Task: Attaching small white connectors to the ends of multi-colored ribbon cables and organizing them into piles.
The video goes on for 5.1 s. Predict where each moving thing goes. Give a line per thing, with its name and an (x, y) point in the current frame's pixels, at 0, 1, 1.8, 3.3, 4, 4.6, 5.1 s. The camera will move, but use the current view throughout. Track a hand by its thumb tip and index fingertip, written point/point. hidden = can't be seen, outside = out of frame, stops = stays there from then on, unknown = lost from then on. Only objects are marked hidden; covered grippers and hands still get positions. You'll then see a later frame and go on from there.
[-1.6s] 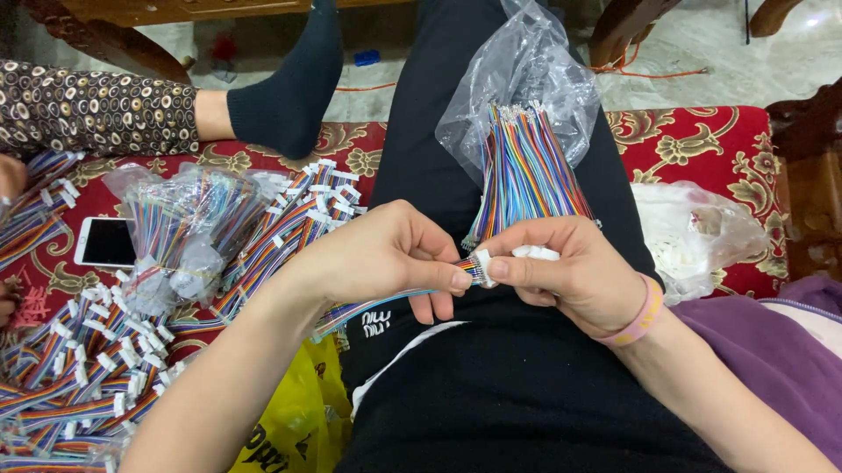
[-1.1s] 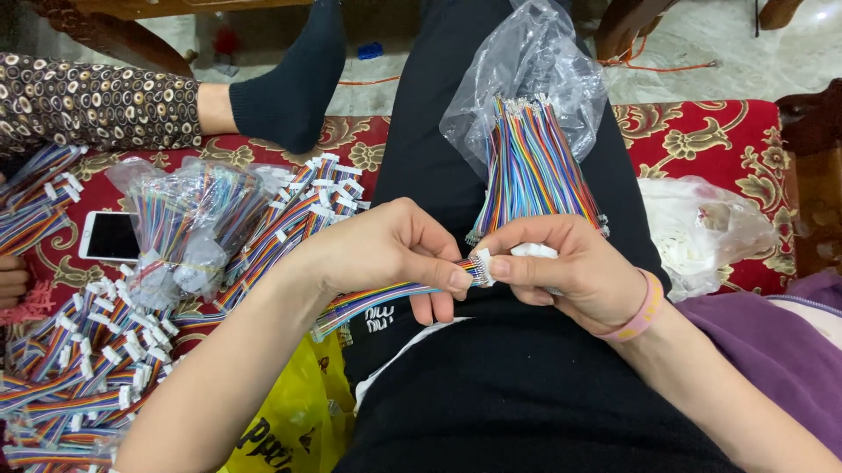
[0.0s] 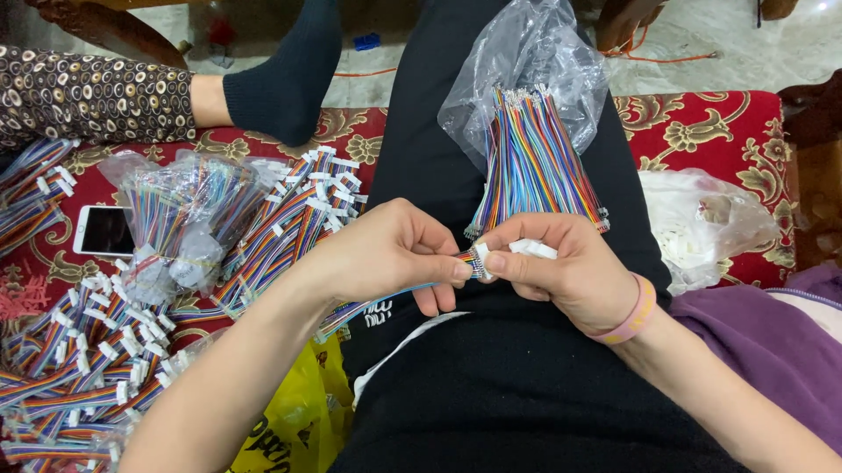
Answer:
rainbow ribbon cable: (392, 289) (399, 275) (397, 279) (324, 257) hidden hidden hidden
small white connector: (483, 261) (484, 250) (479, 258) (322, 203) hidden hidden hidden
handful of white connectors: (533, 250) (533, 248) (527, 251) (614, 218) (671, 210) (642, 246) (609, 287)
left hand: (469, 275)/(461, 288) (458, 259)/(466, 278) (456, 262)/(462, 286) (327, 223)/(333, 224) (573, 245)/(566, 209) (586, 213)/(586, 198) (537, 194)/(560, 166)
right hand: (489, 262)/(484, 253) (485, 251)/(479, 242) (478, 256)/(472, 247) (597, 162)/(568, 164) (626, 184)/(618, 191) (610, 192)/(632, 234) (567, 259)/(553, 292)

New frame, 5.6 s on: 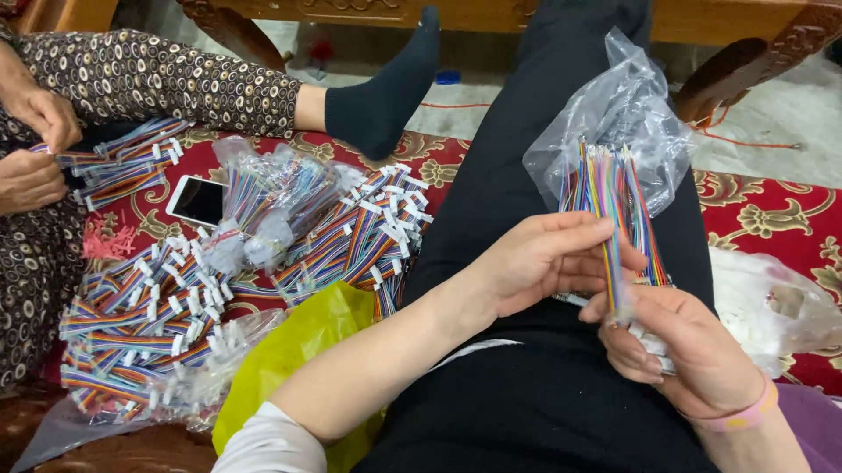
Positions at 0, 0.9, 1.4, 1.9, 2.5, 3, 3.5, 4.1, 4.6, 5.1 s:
rainbow ribbon cable: (612, 239) (623, 198) (617, 202) (618, 199) (595, 206) (571, 226) (540, 269) (544, 306) stops
handful of white connectors: (654, 349) (668, 329) (668, 315) (667, 315) (653, 316) (647, 324) (680, 296) (681, 281) (682, 280) (674, 284)
left hand: (612, 227)/(627, 256) (631, 283)/(656, 270) (628, 283)/(654, 271) (623, 279)/(638, 292) (621, 252)/(631, 254) (581, 201)/(598, 209) (610, 212)/(602, 238) (613, 281)/(613, 293) (618, 281)/(615, 293) (610, 283)/(611, 295)
right hand: (625, 295)/(584, 319) (626, 288)/(624, 319) (626, 290)/(625, 316) (622, 287)/(623, 315) (599, 299)/(617, 326) (589, 309)/(594, 334) (622, 258)/(646, 321) (627, 250)/(610, 261) (626, 247)/(617, 264) (620, 251)/(603, 274)

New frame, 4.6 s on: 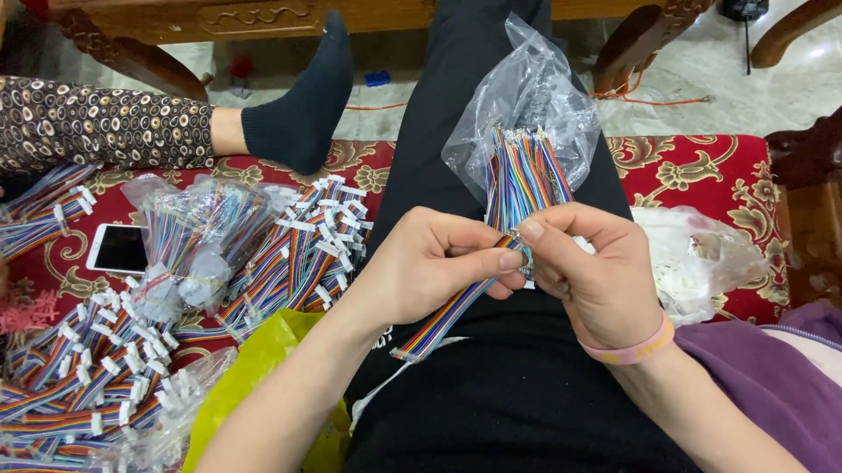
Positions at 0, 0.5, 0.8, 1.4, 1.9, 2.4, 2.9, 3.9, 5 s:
rainbow ribbon cable: (460, 301) (459, 301) (458, 303) (447, 290) (446, 296) (418, 260) (417, 294) (416, 308) (408, 303)
small white connector: hidden hidden hidden hidden hidden hidden (498, 247) (504, 279) (491, 276)
handful of white connectors: (581, 248) (576, 254) (574, 256) (565, 292) (557, 297) (533, 265) (528, 288) (543, 306) (549, 305)
left hand: (521, 262)/(523, 272) (513, 265)/(522, 275) (515, 269)/(519, 283) (500, 245)/(512, 249) (501, 254)/(513, 257) (453, 208)/(469, 222) (478, 281)/(480, 305) (476, 295)/(486, 306) (468, 291)/(474, 300)
right hand: (528, 226)/(525, 243) (523, 231)/(514, 255) (520, 238)/(500, 235) (527, 225)/(536, 261) (520, 220)/(511, 245) (537, 231)/(506, 224) (500, 255)/(468, 234) (502, 284)/(492, 288) (499, 281)/(479, 262)

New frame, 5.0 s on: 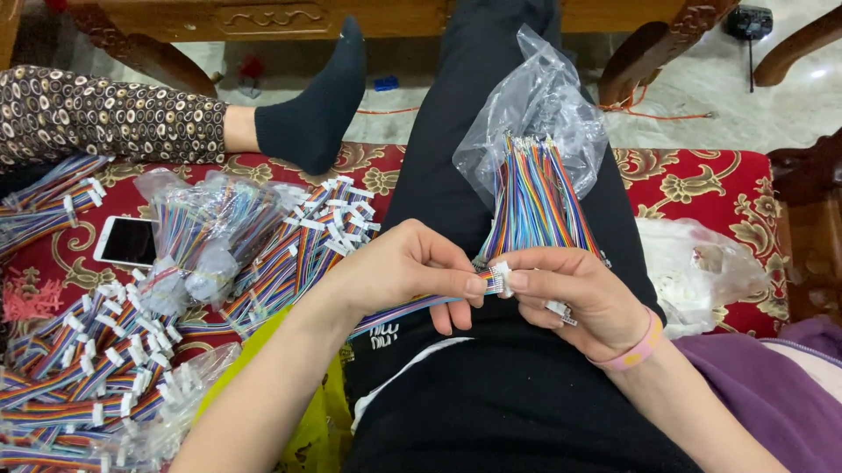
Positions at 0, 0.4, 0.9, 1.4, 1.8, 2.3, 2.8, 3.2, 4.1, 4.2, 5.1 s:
rainbow ribbon cable: (421, 302) (418, 302) (418, 302) (415, 300) (417, 303) (418, 297) (417, 306) (422, 298) (421, 298) (422, 301) (415, 276)
handful of white connectors: (559, 309) (555, 309) (555, 307) (544, 290) (540, 289) (537, 280) (537, 287) (539, 281) (532, 283) (532, 287) (542, 306)
left hand: (481, 292)/(486, 301) (479, 293)/(481, 302) (478, 297)/(479, 302) (478, 298)/(479, 302) (477, 302)/(477, 308) (482, 292)/(481, 304) (475, 292)/(478, 311) (481, 287)/(487, 296) (468, 289)/(476, 311) (468, 291)/(475, 313) (475, 276)/(485, 275)
right hand: (511, 284)/(490, 264) (510, 284)/(489, 263) (507, 283)/(485, 266) (500, 289)/(488, 272) (498, 292)/(492, 282) (498, 285)/(493, 276) (498, 292)/(493, 282) (498, 284)/(490, 274) (498, 287)/(491, 280) (498, 289)/(493, 285) (499, 273)/(489, 272)

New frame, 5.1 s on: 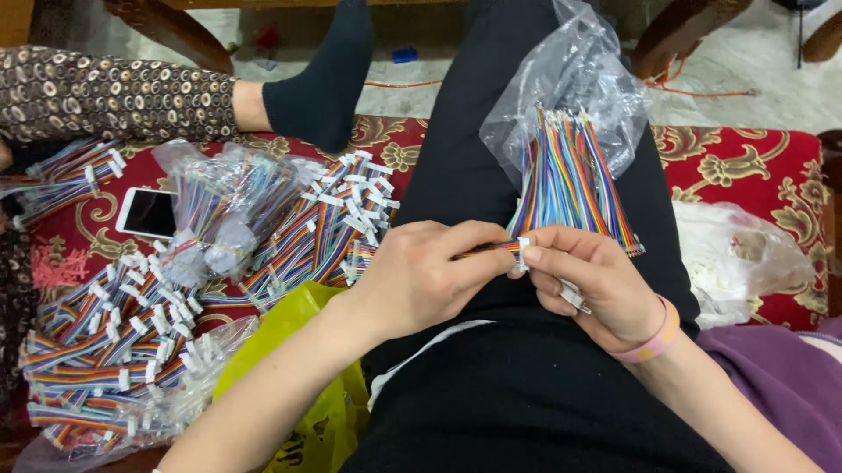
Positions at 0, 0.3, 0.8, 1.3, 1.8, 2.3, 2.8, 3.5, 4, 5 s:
rainbow ribbon cable: (437, 258) (439, 257) (453, 253) (461, 257) (458, 257) (466, 246) (464, 249) (458, 257) (456, 264) (294, 258)
small white connector: (524, 254) (526, 251) (532, 249) (532, 250) (529, 251) (537, 243) (537, 246) (531, 247) (523, 250) (358, 218)
handful of white connectors: (571, 293) (577, 293) (582, 291) (581, 290) (578, 283) (583, 285) (581, 283) (572, 265) (565, 262) hidden
left hand: (502, 260)/(512, 259) (506, 259)/(508, 256) (505, 258)/(506, 252) (506, 260)/(507, 256) (509, 263)/(512, 261) (501, 262)/(506, 261) (499, 270)/(508, 258) (507, 265)/(513, 257) (495, 254)/(495, 264) (345, 221)/(347, 206)
right hand: (525, 257)/(515, 256) (530, 251)/(519, 251) (535, 249)/(526, 250) (532, 248)/(526, 246) (530, 251)/(525, 250) (538, 244)/(532, 242) (536, 246)/(529, 244) (529, 246)/(525, 246) (520, 252)/(517, 246) (680, 190)/(652, 211)

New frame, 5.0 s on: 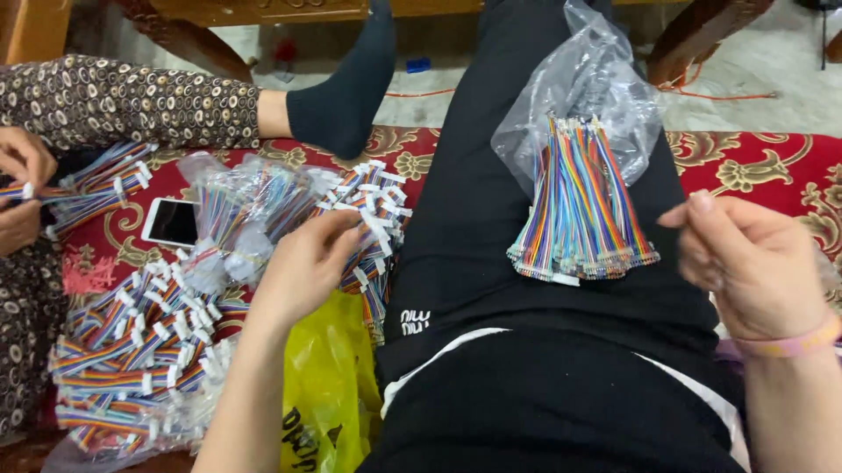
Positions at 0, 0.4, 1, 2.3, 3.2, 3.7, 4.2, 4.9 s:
rainbow ribbon cable: (309, 269) (336, 279) stops
rainbow ribbon cable: hidden (616, 196) (589, 203) (506, 207) (509, 279) (496, 281) (485, 297) (481, 305)
small white connector: (371, 230) (370, 251) (368, 282) stops
small white connector: hidden hidden hidden hidden hidden (587, 243) (580, 248) (547, 264)
handful of white connectors: hidden hidden (703, 329) (595, 299) (633, 302) (612, 276) (602, 293) (595, 310)
left hand: (359, 232)/(361, 217) (438, 237)/(444, 215) (583, 251)/(602, 239) (497, 143)/(525, 145) (569, 254)/(575, 265) (557, 249)/(564, 259) (551, 283)/(551, 294) (555, 294)/(559, 300)
right hand: (694, 200)/(666, 221) (637, 248)/(655, 250) (647, 258)/(635, 273) (545, 294)/(523, 300) (594, 218)/(610, 286) (597, 241)/(573, 228) (562, 256)/(553, 240) (560, 276)/(527, 263)

